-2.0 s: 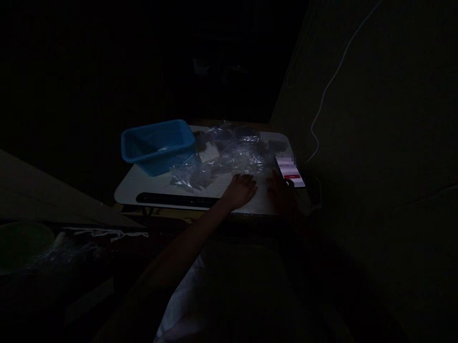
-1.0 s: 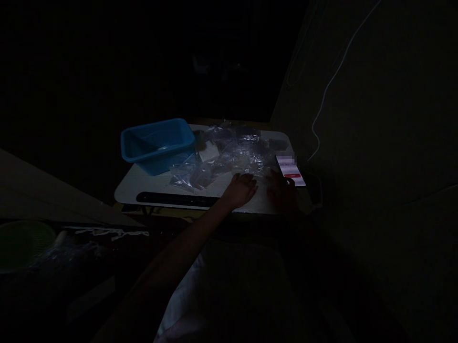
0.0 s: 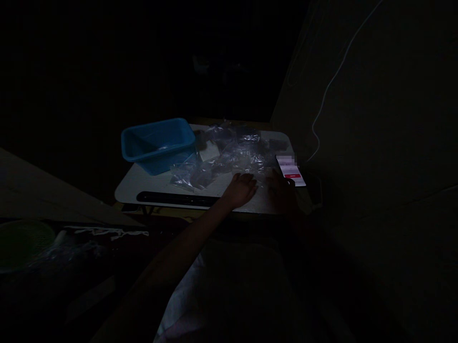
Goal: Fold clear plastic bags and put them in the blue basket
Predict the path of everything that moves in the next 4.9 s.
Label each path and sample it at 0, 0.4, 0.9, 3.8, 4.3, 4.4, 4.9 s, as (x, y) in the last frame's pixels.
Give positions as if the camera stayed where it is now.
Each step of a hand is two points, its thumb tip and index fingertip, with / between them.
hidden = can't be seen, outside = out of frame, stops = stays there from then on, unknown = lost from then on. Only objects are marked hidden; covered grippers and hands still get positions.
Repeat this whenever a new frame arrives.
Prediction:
left hand: (257, 188)/(257, 183) (257, 187)/(258, 181) (231, 167)/(238, 164) (235, 185)/(231, 175) (231, 191)/(228, 178) (227, 189)/(224, 175) (242, 197)/(244, 187)
right hand: (270, 187)/(267, 176) (272, 188)/(267, 173) (271, 188)/(266, 176) (270, 197)/(270, 185) unknown

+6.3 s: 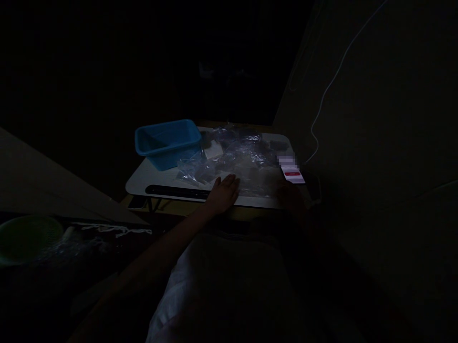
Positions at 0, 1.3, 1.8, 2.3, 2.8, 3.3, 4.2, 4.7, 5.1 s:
left hand: (238, 190)/(239, 180) (233, 182)/(236, 174) (243, 194)/(241, 179) (246, 197)/(241, 178) stops
right hand: (279, 190)/(275, 183) (276, 192)/(273, 183) (276, 191)/(273, 184) (260, 198)/(256, 186) (268, 210)/(267, 195) (254, 199)/(253, 185) (250, 191)/(249, 181) (263, 189)/(264, 178) (241, 190)/(241, 178)

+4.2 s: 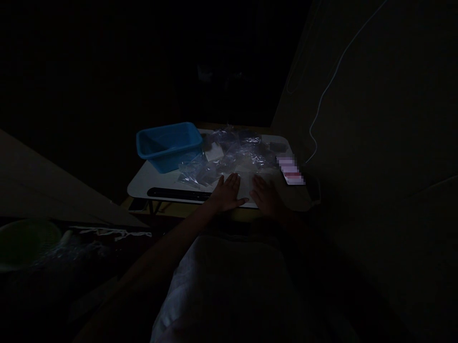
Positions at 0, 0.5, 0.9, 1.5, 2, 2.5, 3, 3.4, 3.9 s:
right hand: (251, 192)/(250, 182) (263, 190)/(264, 180) (242, 191)/(242, 180) (258, 188)/(262, 176) (260, 188)/(264, 174) (261, 186)/(263, 172) (261, 187)/(264, 174) (261, 187)/(263, 173) (252, 210)/(250, 199)

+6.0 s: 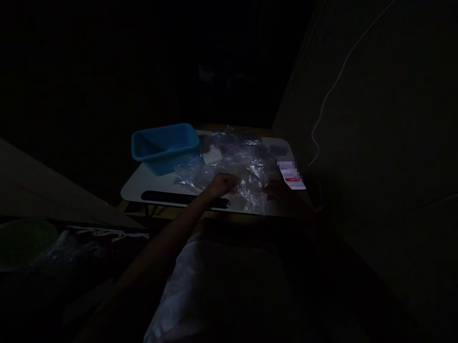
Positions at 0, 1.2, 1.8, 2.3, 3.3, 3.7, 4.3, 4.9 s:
left hand: (240, 182)/(239, 184) (233, 182)/(236, 182) (232, 185)/(235, 186) (230, 186)/(234, 190) (232, 184)/(237, 179) (233, 182)/(238, 179) (232, 194)/(238, 185) (229, 191)/(237, 185)

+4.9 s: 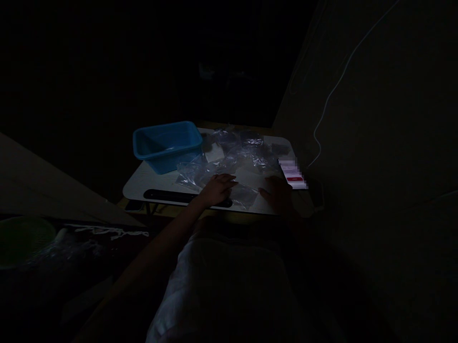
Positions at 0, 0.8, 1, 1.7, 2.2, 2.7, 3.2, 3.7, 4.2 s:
clear plastic bag: (246, 195) (245, 194) (245, 193) (243, 191) (242, 188) (250, 188) stops
left hand: (230, 190)/(238, 184) (232, 193)/(239, 182) (230, 191)/(238, 182) (228, 191)/(237, 184) (225, 185)/(233, 177) (246, 183)/(248, 173) (268, 192)/(258, 180) (263, 190)/(255, 181) (251, 187)/(243, 177)
right hand: (261, 189)/(264, 179) (259, 191)/(261, 177) (258, 191)/(260, 176) (241, 198)/(250, 184) (246, 199)/(251, 182) (250, 200)/(254, 180) (254, 198)/(254, 180) (253, 200)/(255, 180) (249, 200)/(255, 180)

